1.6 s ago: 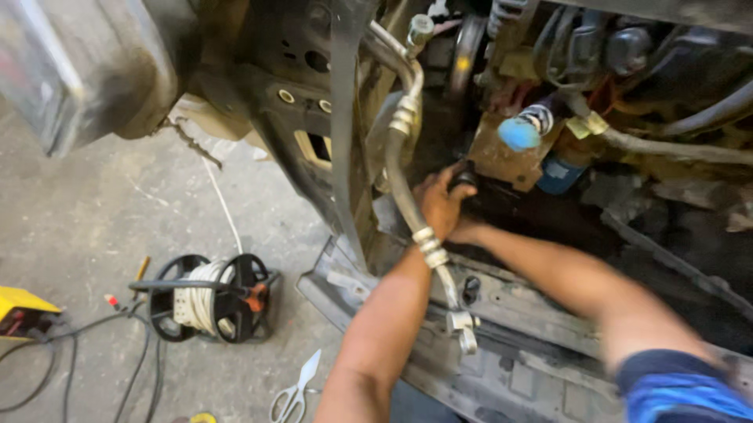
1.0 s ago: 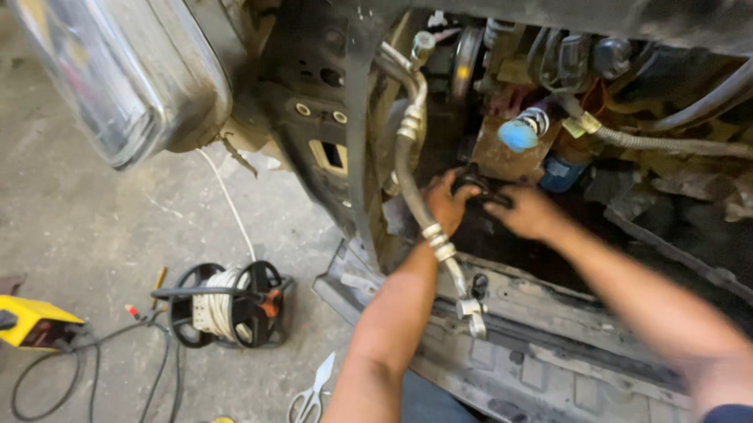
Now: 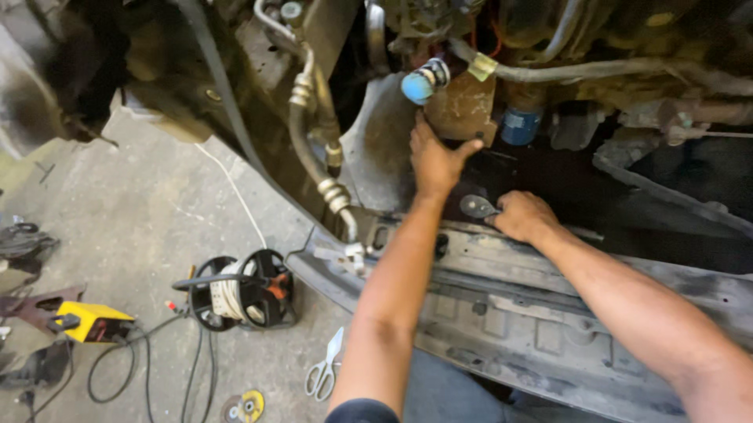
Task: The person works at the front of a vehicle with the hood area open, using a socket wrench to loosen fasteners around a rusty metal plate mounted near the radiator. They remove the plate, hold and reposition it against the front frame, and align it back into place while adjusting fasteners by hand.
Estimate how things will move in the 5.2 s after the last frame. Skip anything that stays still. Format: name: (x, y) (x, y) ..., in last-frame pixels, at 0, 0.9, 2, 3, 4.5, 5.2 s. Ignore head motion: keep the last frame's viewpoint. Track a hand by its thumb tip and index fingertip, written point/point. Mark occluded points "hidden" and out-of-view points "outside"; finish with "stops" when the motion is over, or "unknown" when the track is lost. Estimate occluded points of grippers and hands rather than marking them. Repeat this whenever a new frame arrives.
ratchet socket wrench: (491, 211) (494, 208) (499, 184) (445, 153) (428, 146) (441, 148)
left hand: (481, 144)/(418, 112) (455, 124)/(415, 124) (430, 108)/(429, 114) (437, 155)/(426, 138) (430, 145)/(423, 126) (425, 121)/(444, 137)
right hand: (489, 222)/(500, 214) (492, 221)/(503, 211) (495, 186)/(510, 193) (443, 165)/(451, 160) (421, 164)/(427, 157) (434, 150)/(449, 144)

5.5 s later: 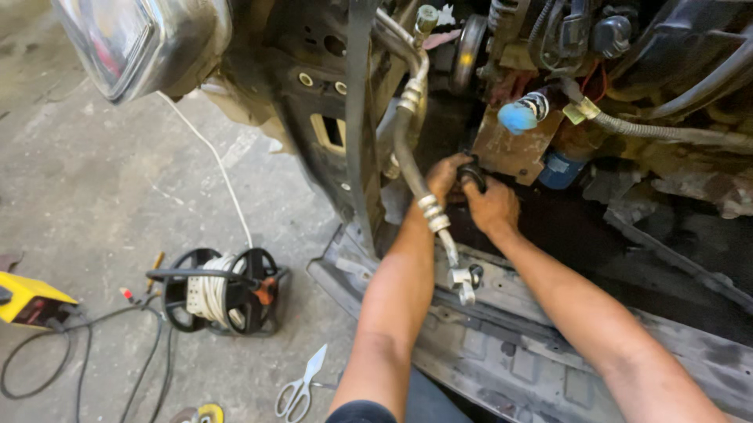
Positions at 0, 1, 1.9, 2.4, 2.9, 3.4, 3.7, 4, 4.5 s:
ratchet socket wrench: (473, 179) (523, 231) hidden hidden hidden hidden hidden hidden hidden
left hand: (471, 151)/(479, 156) (479, 152)/(486, 176) (469, 155)/(470, 177) (478, 148)/(472, 161) (477, 147)/(470, 161) (475, 140)/(456, 147) (472, 145)/(462, 152) (473, 150)/(468, 160) (475, 149)/(470, 162)
right hand: (464, 179)/(477, 181) (518, 248)/(523, 237) outside outside (469, 163)/(449, 173) (469, 160)/(456, 155) (468, 164)/(460, 165) (463, 166)/(459, 162) (476, 168)/(469, 163)

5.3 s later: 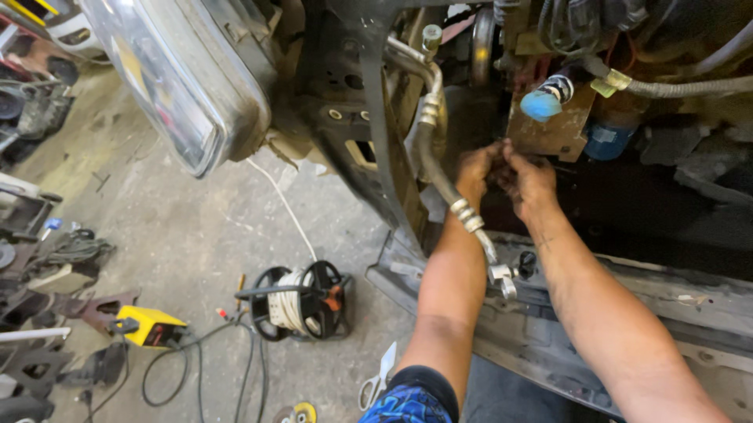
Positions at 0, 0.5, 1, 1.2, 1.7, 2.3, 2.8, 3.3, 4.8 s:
rusty metal plate: (548, 128) (548, 128) (548, 130) (549, 131) (549, 132) (541, 133) (541, 130) (528, 123) (557, 122)
steel bolt: hidden hidden (540, 176) (539, 175) (618, 199) outside outside outside hidden
left hand: (511, 128)/(512, 139) (515, 132)/(508, 148) (509, 133)/(502, 140) (515, 139)/(494, 137) (512, 145)/(516, 152) (501, 138)/(499, 134) (496, 137)/(493, 133) (487, 141)/(489, 136) (536, 127)/(506, 112)
right hand: (505, 143)/(505, 142) (507, 146)/(522, 138) (542, 150)/(535, 152) (544, 147)/(535, 151) (520, 148)/(516, 155) outside outside outside (580, 151)/(555, 161)

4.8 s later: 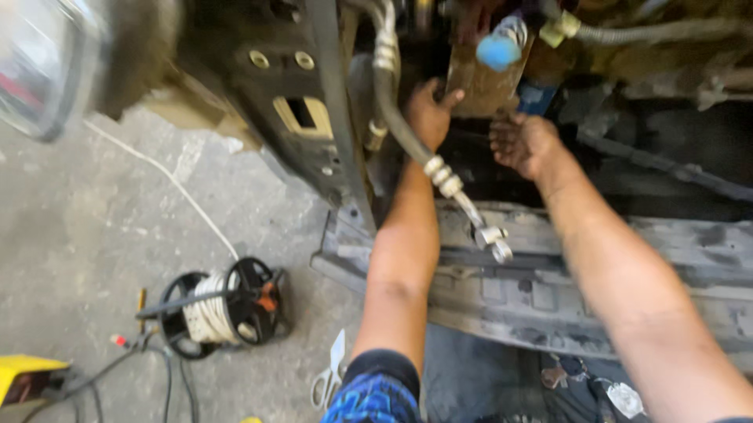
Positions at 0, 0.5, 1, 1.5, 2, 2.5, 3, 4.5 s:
left hand: (468, 87)/(437, 74) (470, 89)/(445, 82) (468, 90)/(439, 78) (467, 98)/(443, 95) (458, 103)/(440, 90) (459, 89)/(426, 80) (456, 78)/(435, 59) (460, 65)/(458, 71)
right hand: (507, 110)/(485, 122) (498, 101)/(498, 113) (505, 103)/(498, 106) (504, 108)/(493, 119) (499, 108)/(490, 116) (531, 114)/(519, 116) (482, 120)/(488, 118) (479, 129)/(490, 128)

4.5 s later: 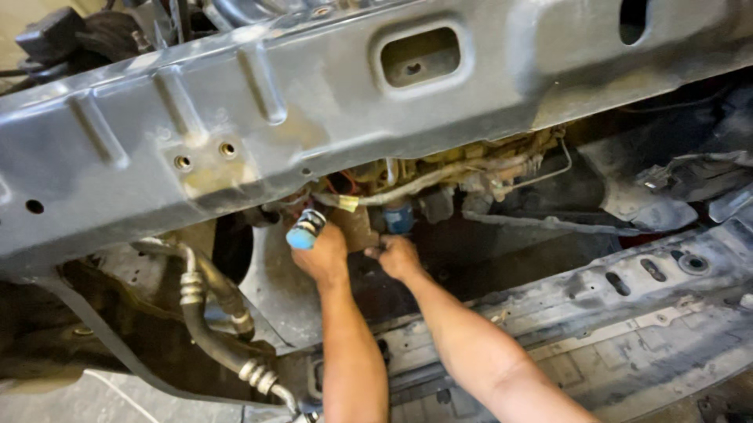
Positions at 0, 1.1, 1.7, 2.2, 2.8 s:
rusty metal plate: (351, 228) (348, 227) (351, 224) (367, 278) (424, 323)
left hand: (315, 220)/(317, 223) (318, 219)/(317, 224) (318, 215)/(306, 210) (331, 293)/(323, 287) (397, 343)/(376, 336)
right hand: (364, 251)/(377, 244) (362, 253)/(372, 247) (360, 250)/(364, 241) (407, 288)/(418, 278) (452, 334)/(457, 314)

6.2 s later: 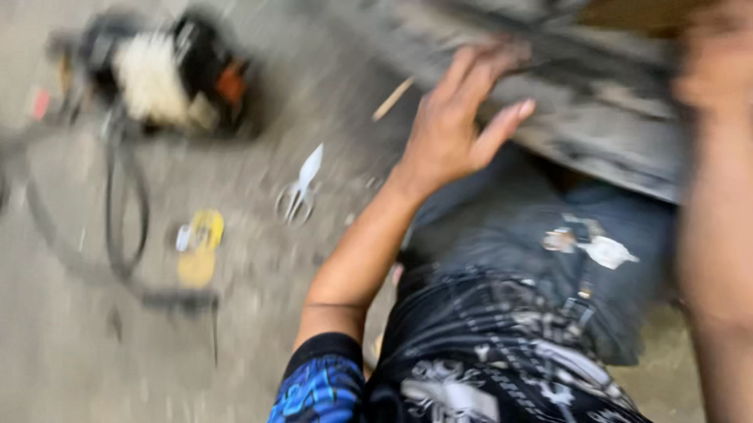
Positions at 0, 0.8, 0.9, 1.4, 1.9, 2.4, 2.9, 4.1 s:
rusty metal plate: (629, 14) outside outside outside outside outside outside outside
left hand: (514, 112)/(503, 62) outside outside outside outside outside outside outside
right hand: (691, 37)/(693, 35) (660, 23)/(662, 15) (661, 25)/(660, 18) (675, 22)/(672, 22) (658, 20)/(662, 17) (661, 10)/(664, 2) stops

